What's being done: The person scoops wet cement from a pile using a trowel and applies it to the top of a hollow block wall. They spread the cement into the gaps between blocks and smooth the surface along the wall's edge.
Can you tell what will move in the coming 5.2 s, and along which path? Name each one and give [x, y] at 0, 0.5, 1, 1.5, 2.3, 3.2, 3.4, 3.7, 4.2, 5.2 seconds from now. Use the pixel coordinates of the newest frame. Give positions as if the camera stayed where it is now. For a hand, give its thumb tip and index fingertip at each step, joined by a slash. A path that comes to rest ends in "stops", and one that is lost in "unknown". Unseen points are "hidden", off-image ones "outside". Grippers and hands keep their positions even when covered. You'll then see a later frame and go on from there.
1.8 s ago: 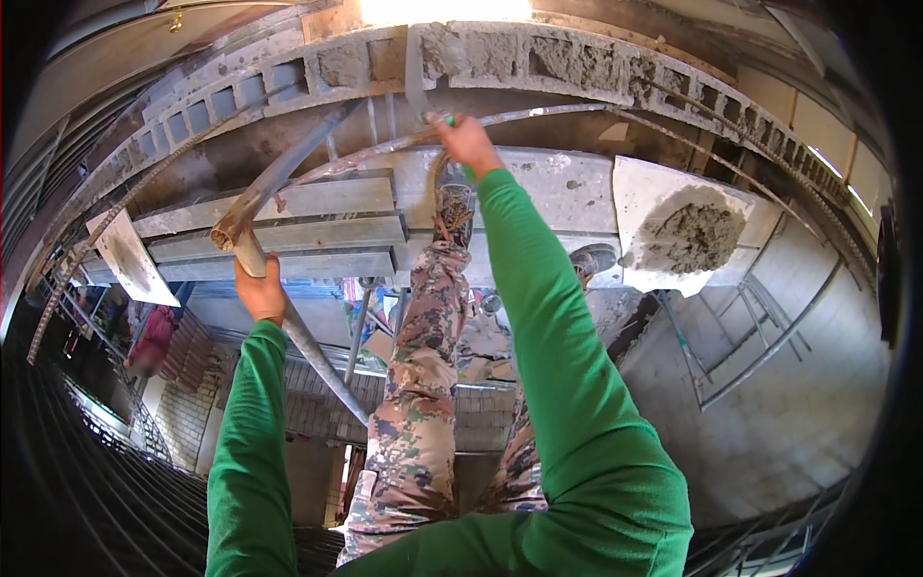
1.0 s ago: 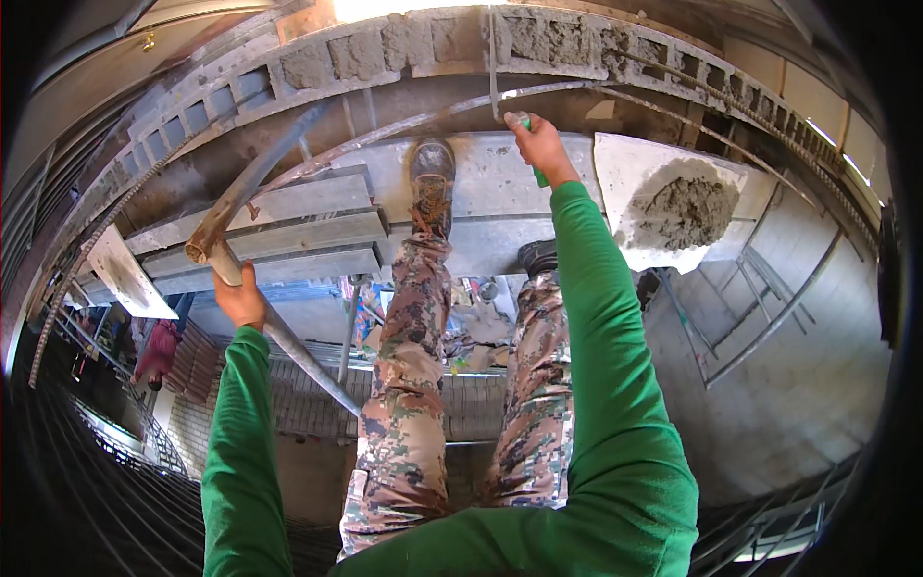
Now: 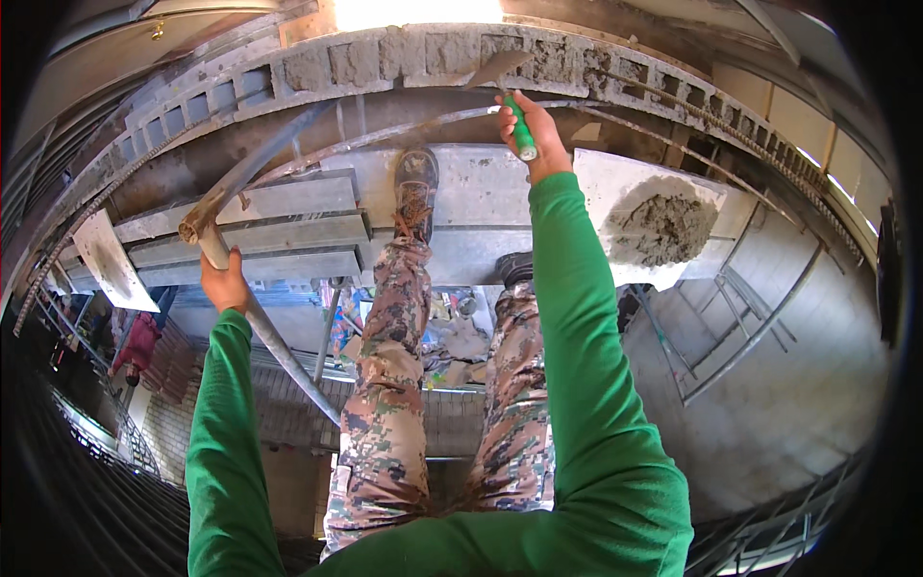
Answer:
trowel with green handle: [499, 84] [503, 109] [620, 272] [690, 257] [615, 259] [639, 247] [612, 267] [616, 247] [660, 249] [476, 143]
left hand: [233, 250]/[215, 247] [221, 248]/[200, 248] [359, 300]/[347, 293] [402, 290]/[395, 288] [400, 290]/[389, 290] [415, 298]/[407, 296] [419, 304]/[411, 303] [422, 302]/[417, 299] [419, 306]/[412, 304] [247, 283]/[220, 283]
right hand: [511, 95]/[494, 101] [514, 130]/[496, 141] [598, 280]/[592, 287] [671, 260]/[665, 266] [595, 264]/[594, 264] [625, 246]/[621, 251] [586, 265]/[583, 265] [604, 248]/[598, 255] [643, 249]/[640, 258] [516, 187]/[527, 190]

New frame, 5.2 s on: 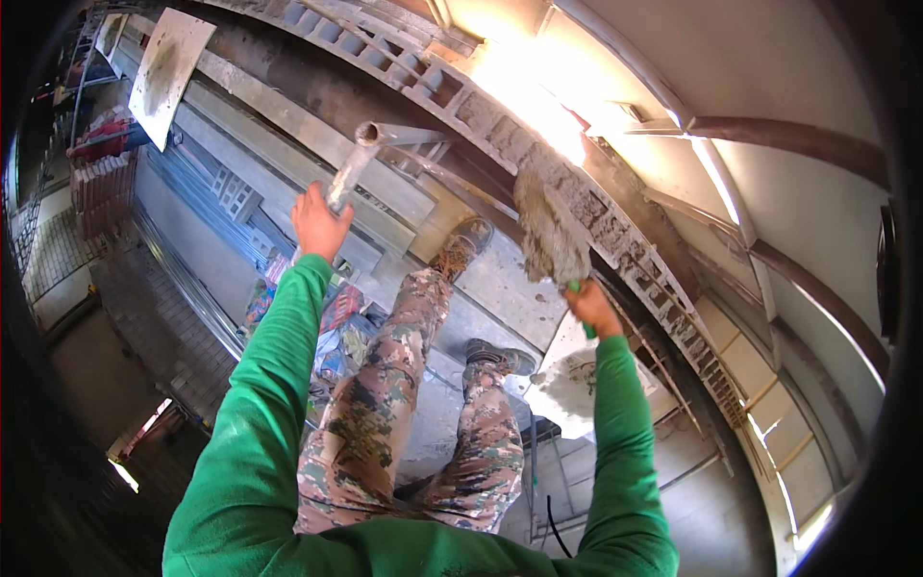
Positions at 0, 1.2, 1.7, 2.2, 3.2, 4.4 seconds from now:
trowel with green handle: [558, 252] [491, 102] [498, 129] [456, 84] [463, 128] [530, 245]
left hand: [347, 210]/[326, 190] [357, 220]/[343, 211] [358, 219]/[344, 209] [360, 222]/[347, 213] [361, 219]/[347, 210] [346, 212]/[332, 193]
right hand: [563, 292]/[566, 298] [483, 141]/[493, 135] [496, 168]/[505, 158] [446, 116]/[453, 114] [471, 157]/[480, 156] [521, 297]/[514, 294]

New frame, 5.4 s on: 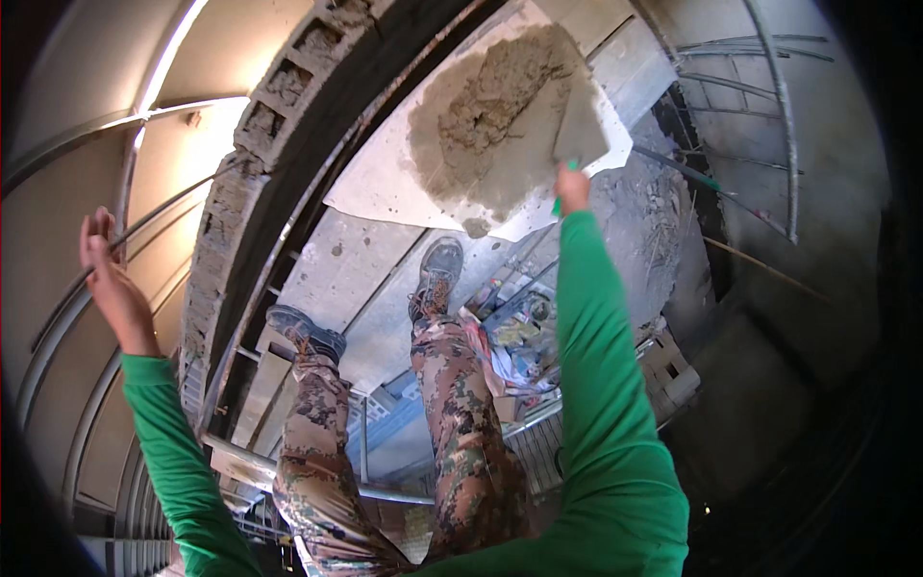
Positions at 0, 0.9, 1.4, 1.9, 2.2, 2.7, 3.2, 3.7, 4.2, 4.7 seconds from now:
trowel with green handle: [577, 138] [596, 92] [577, 152] [523, 214] [507, 147] [517, 206] [313, 352] [136, 333] [154, 308] [302, 275]
left hand: [98, 231]/[100, 212] [92, 224]/[113, 196] [101, 216]/[119, 191] [94, 230]/[117, 204] [95, 224]/[116, 195] [197, 266]/[175, 253] [287, 447]/[272, 453] [275, 441]/[272, 441] [271, 444]/[267, 445] [284, 447]/[278, 448]
right hand: [561, 164]/[562, 179] [585, 122]/[594, 118] [546, 182]/[553, 183] [507, 238]/[508, 249] [500, 165]/[507, 172] [524, 256]/[531, 260] [361, 388]/[365, 389] [150, 336]/[149, 335] [192, 315]/[188, 305] [343, 331]/[356, 310]

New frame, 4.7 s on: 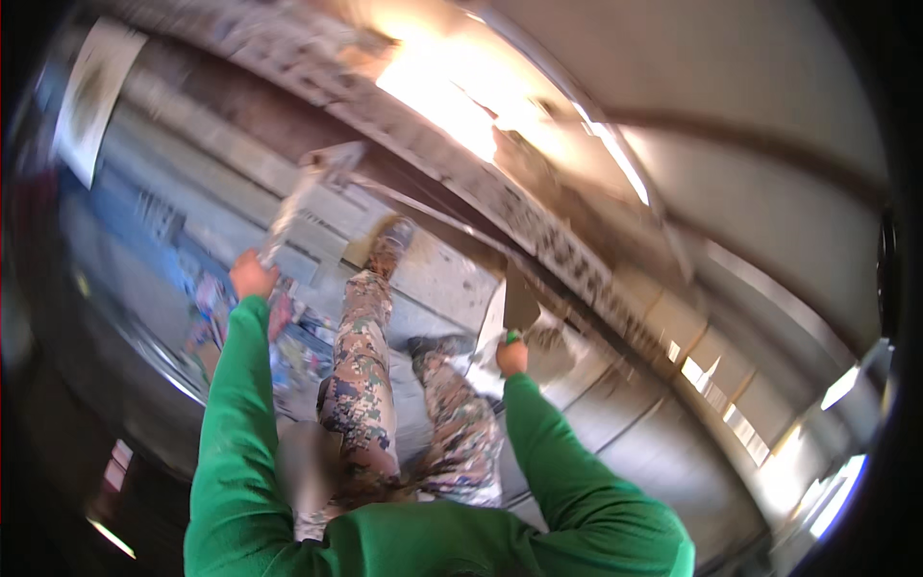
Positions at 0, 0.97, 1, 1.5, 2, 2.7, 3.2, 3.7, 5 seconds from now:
trowel with green handle: [518, 309] [541, 347] [544, 341] [511, 354] [504, 319] [600, 291] [523, 339] [503, 323] [600, 306]
left hand: [272, 269]/[255, 254] [612, 268]/[616, 252] [617, 268]/[617, 253] [622, 262]/[618, 248] [623, 266]/[617, 254] [621, 277]/[611, 271] [623, 283]/[614, 278] [619, 264]/[611, 256] [619, 263]/[610, 255]
right hand: [501, 342]/[508, 342] [520, 356]/[521, 359] [525, 353]/[525, 357] [496, 375]/[500, 372] [494, 332]/[489, 335] [594, 300]/[600, 296] [511, 344]/[511, 346] [496, 332]/[489, 334] [592, 309]/[598, 309]

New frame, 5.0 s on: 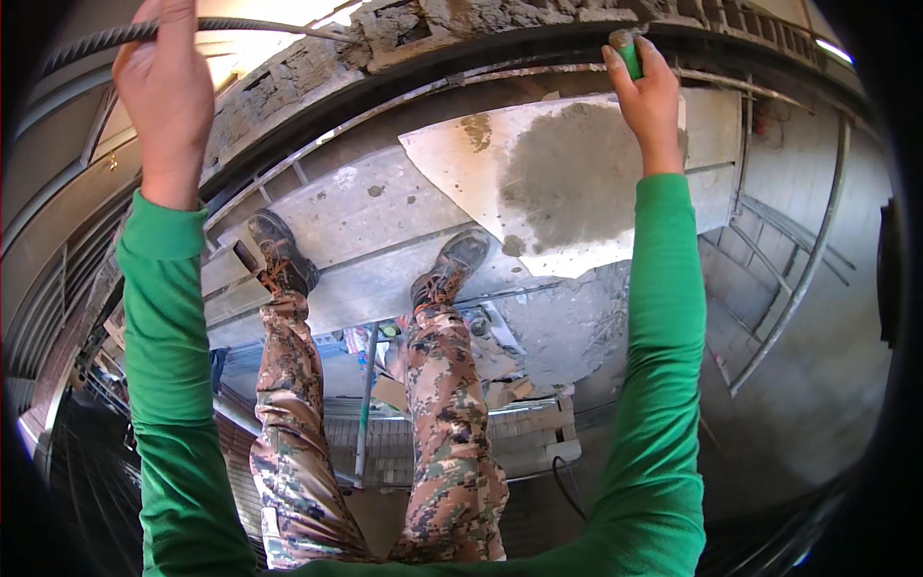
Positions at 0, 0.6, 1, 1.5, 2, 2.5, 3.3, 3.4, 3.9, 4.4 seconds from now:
trowel with green handle: [623, 35] [502, 64] [417, 104] [558, 55] [497, 69] [492, 67] [467, 66] [450, 63] [435, 18] [447, 42]
left hand: outside outside outside [284, 193]/[249, 151] [303, 391]/[273, 346] [306, 388]/[275, 346] [310, 389]/[279, 350] stops
right hand: [609, 55]/[629, 46] [479, 83]/[487, 95] [378, 128]/[384, 138] [503, 75]/[512, 84] [455, 90]/[469, 98] [465, 110]/[477, 108] [459, 127]/[479, 102] [459, 114]/[469, 95] [465, 60]/[472, 60] [471, 61]/[487, 63]

